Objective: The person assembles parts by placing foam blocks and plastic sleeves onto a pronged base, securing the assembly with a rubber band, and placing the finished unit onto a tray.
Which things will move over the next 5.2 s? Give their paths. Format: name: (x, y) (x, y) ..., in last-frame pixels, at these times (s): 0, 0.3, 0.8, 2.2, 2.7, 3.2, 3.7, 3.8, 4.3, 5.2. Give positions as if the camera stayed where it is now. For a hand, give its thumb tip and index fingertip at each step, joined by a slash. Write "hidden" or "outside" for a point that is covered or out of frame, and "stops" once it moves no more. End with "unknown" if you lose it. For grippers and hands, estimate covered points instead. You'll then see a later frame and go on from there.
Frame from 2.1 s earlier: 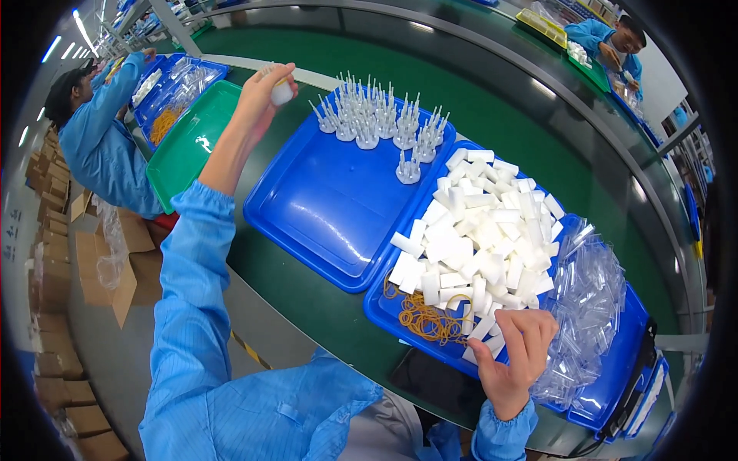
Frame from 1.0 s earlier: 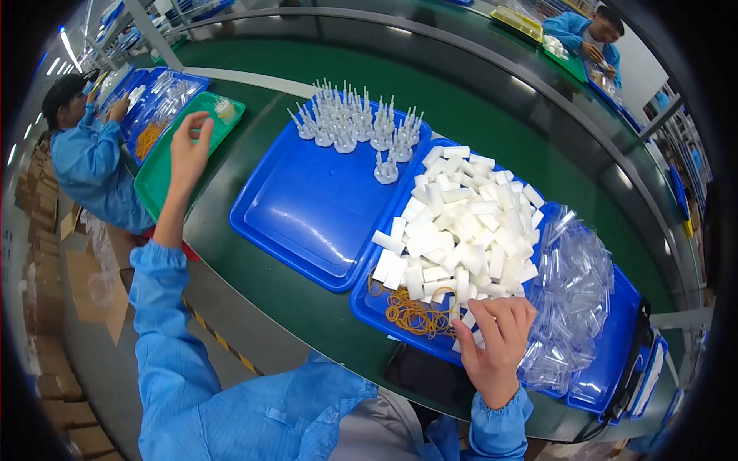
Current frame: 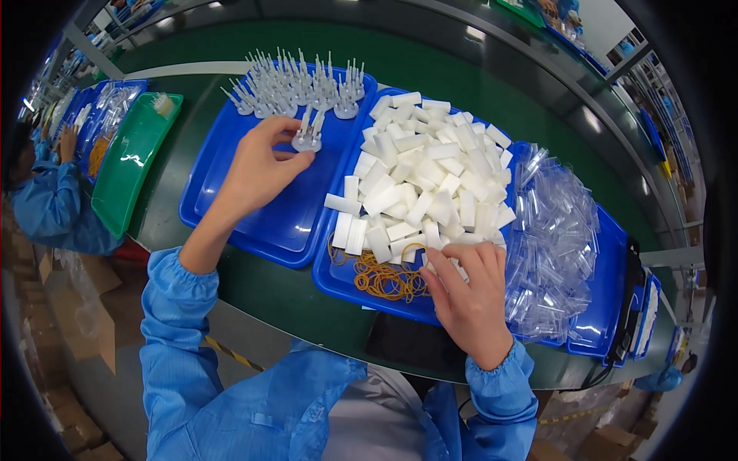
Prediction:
grey pronged base: (307, 137) (336, 137) (405, 170) (414, 218) (423, 226) (428, 236) (433, 241) (433, 241) (411, 211) (420, 227)
white foam block: hidden hidden hidden (492, 245) (476, 248) (459, 257) (450, 260) (451, 261) (437, 225) (445, 234)
left hand: (311, 155)/(308, 131) (342, 157)/(344, 127) (402, 177)/(408, 154) (412, 224)/(418, 195) (420, 242)/(428, 209) (426, 256)/(436, 220) (430, 267)/(440, 229) (430, 267)/(441, 228) (414, 221)/(418, 190) (414, 229)/(429, 211)
right hand: (431, 274)/(436, 253) (428, 266)/(425, 248) (425, 265)/(421, 243) (503, 254)/(504, 235) (487, 257)/(488, 239) (467, 266)/(468, 250) (464, 269)/(469, 251) (464, 270)/(470, 251) (449, 290)/(458, 264) (510, 252)/(510, 237)

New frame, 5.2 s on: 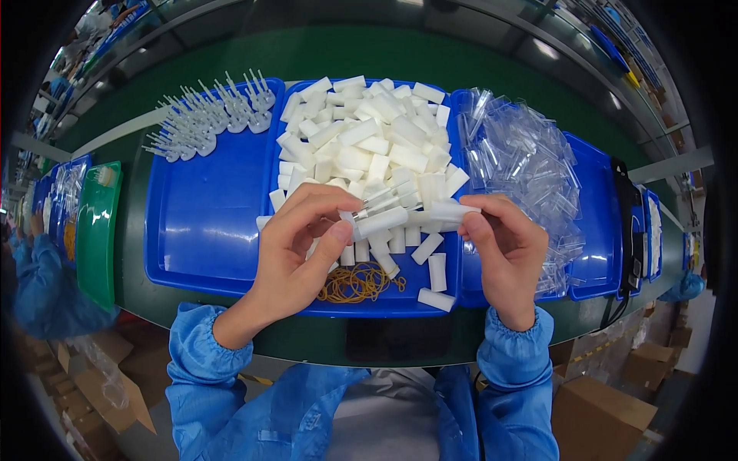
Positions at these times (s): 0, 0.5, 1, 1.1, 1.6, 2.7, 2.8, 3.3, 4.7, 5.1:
grey pronged base: (351, 224) (357, 225) (358, 221) (361, 223) (371, 229) (355, 222) (345, 218) (342, 220) (345, 212) (348, 212)
white foam block: (382, 222) (385, 238) (385, 233) (388, 235) (393, 241) (385, 236) (376, 232) (370, 239) hidden hidden
white foam block: (453, 211) (452, 214) (447, 220) (443, 223) (430, 229) (384, 219) (373, 216) (370, 227) stops
left hand: (345, 228)/(356, 203) (350, 239)/(357, 202) (350, 236)/(359, 200) (354, 238)/(362, 202) (364, 248)/(371, 207) (355, 242)/(363, 201) (344, 230)/(355, 193) (338, 216)/(354, 196) (348, 231)/(343, 192) (350, 231)/(345, 188)
right hand: (465, 219)/(462, 202) (468, 213)/(459, 199) (464, 217)/(454, 203) (461, 220)/(450, 206) (451, 230)/(440, 214) (487, 224)/(488, 211) (501, 231)/(505, 220) (459, 236)/(463, 226) (450, 225)/(442, 207) (453, 223)/(444, 210)

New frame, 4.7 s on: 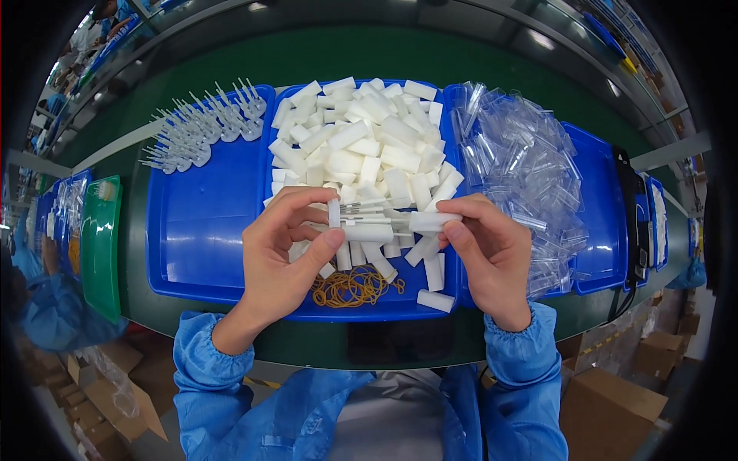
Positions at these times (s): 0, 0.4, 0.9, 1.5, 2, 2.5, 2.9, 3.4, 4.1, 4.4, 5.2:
grey pronged base: (339, 217) (342, 217) (365, 236) (369, 240) (324, 218) (330, 222) (346, 230) (362, 234) (342, 218) (333, 219) (348, 227)
white foam block: (435, 221) (436, 222) (409, 244) (395, 254) (357, 228) (360, 235) (374, 245) hidden hidden hidden hidden
white foam block: hidden hidden hidden hidden (419, 252) (431, 243) (447, 234) (424, 240) (375, 220) (364, 221) (379, 241)
white foam block: (436, 301) (436, 301) (436, 301) (436, 301) (436, 301) (436, 301) (436, 301) (436, 301) (436, 301) (430, 302) (449, 223)
left hand: (342, 236)/(336, 197) (344, 236)/(337, 193) (366, 259)/(367, 215) (370, 267)/(374, 222) (331, 223)/(338, 194) (337, 233)/(340, 197) (350, 247)/(353, 210) (365, 259)/(364, 215) (351, 244)/(344, 197) (342, 235)/(340, 193) (351, 248)/(352, 207)
right hand: (447, 225)/(437, 207) (450, 223)/(440, 210) (426, 245)/(416, 230) (421, 254)/(410, 239) (448, 264)/(437, 247) (439, 252)/(433, 236) (459, 234)/(448, 223) (439, 246)/(430, 228) (450, 254)/(457, 239) (438, 327)/(441, 300) (462, 227)/(451, 216)

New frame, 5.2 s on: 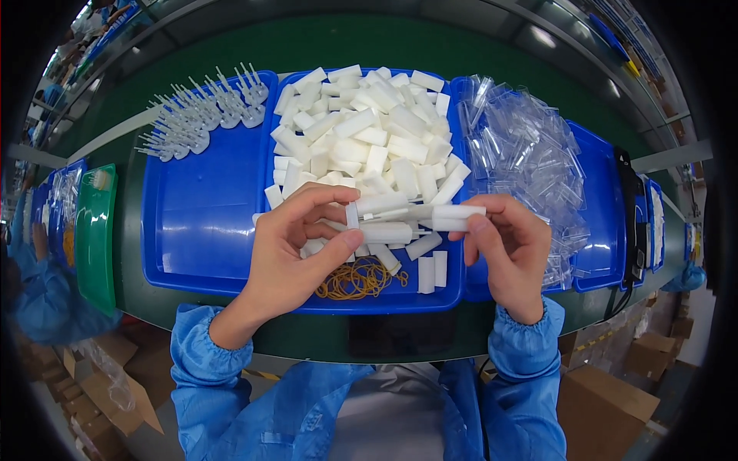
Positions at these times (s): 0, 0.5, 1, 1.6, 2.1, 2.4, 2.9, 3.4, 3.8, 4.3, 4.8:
grey pronged base: (354, 218) (364, 223) (375, 233) (365, 224) (349, 214) (337, 210) (343, 215) (337, 214) (339, 217) (334, 226) (330, 232)
white foam block: (458, 217) (444, 225) (421, 241) (406, 219) (384, 215) (371, 218) (374, 213) hidden hidden hidden hidden
clear plastic sleeve: hidden hidden hidden hidden hidden hidden (491, 233) (448, 212) (421, 218) (417, 229) (411, 232)
left hand: (356, 240)/(359, 197) (365, 247)/(368, 202) (373, 253)/(377, 210) (367, 246)/(368, 205) (360, 239)/(352, 193) (347, 231)/(353, 189) (354, 230)/(365, 195) (353, 231)/(353, 193) (352, 232)/(356, 201) (371, 252)/(373, 218) (369, 249)/(368, 219)
right hand: (470, 221)/(459, 210) (460, 227)/(447, 212) (439, 244)/(428, 225) (432, 246)/(431, 207) (475, 218)/(480, 191) (498, 240)/(499, 214) (481, 245)/(487, 225) (452, 217)/(458, 200) (427, 227)/(431, 214) (424, 239)/(430, 221) (417, 242)/(425, 227)

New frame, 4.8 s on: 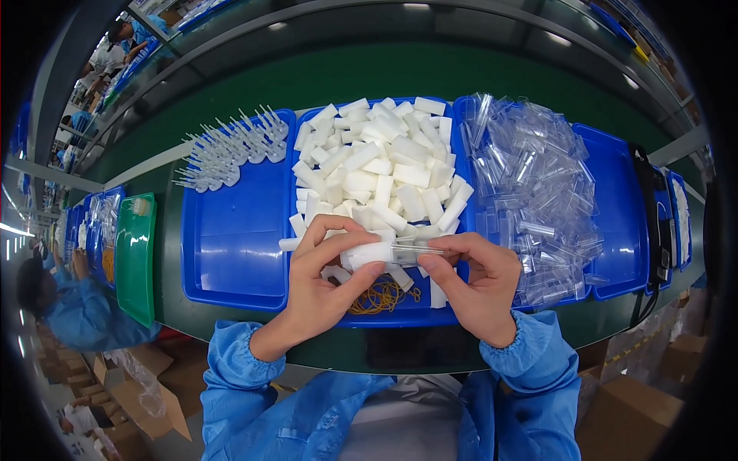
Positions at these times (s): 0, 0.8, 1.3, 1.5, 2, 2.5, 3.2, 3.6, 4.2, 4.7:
grey pronged base: (345, 254) (349, 253) (350, 249) (356, 239) (369, 268) (347, 260) (351, 259) (353, 255) (345, 243) (352, 252)
clear plastic sleeve: (415, 251) (416, 253) (406, 248) (401, 239) (396, 268) (380, 258) (383, 267) (386, 262) hidden hidden
left hand: (381, 268)/(378, 241) (383, 271)/(387, 246) (375, 268)/(382, 238) (345, 238)/(361, 203) (366, 269)/(389, 232) (356, 259)/(374, 238) (366, 265)/(375, 241) (367, 260)/(377, 239) (366, 261)/(369, 225) (379, 271)/(382, 233)
right hand: (421, 260)/(429, 245) (425, 256)/(429, 245) (421, 273)/(419, 243) (432, 267)/(435, 236) (412, 293)/(410, 261) (518, 219)/(524, 195) (492, 240)/(489, 227) (491, 246)/(485, 239) (445, 252)/(447, 236) (440, 248)/(431, 233)

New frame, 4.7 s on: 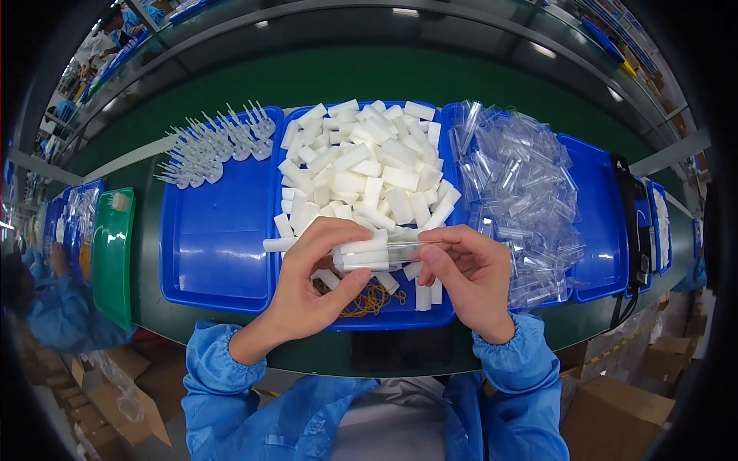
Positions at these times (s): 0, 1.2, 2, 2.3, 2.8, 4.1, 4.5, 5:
grey pronged base: (339, 254) (336, 253) (351, 257) (363, 263) (331, 248) (334, 255) (333, 263) (330, 263)
clear plastic sleeve: (406, 249) (400, 252) (393, 261) (388, 266) (362, 257) hidden hidden hidden
left hand: (365, 273)/(369, 235) (365, 275)/(374, 249) (345, 253)/(363, 223) (359, 261)/(379, 241) (345, 252)/(349, 232) (359, 274)/(365, 238) (365, 277)/(369, 246) (362, 274)/(366, 246)
right hand: (428, 250)/(419, 236) (411, 263)/(406, 249) (411, 283)/(413, 254) (402, 289)/(402, 256) (524, 224)/(529, 201) (422, 268)/(419, 257) (414, 267)/(414, 242) (412, 273)/(411, 245)

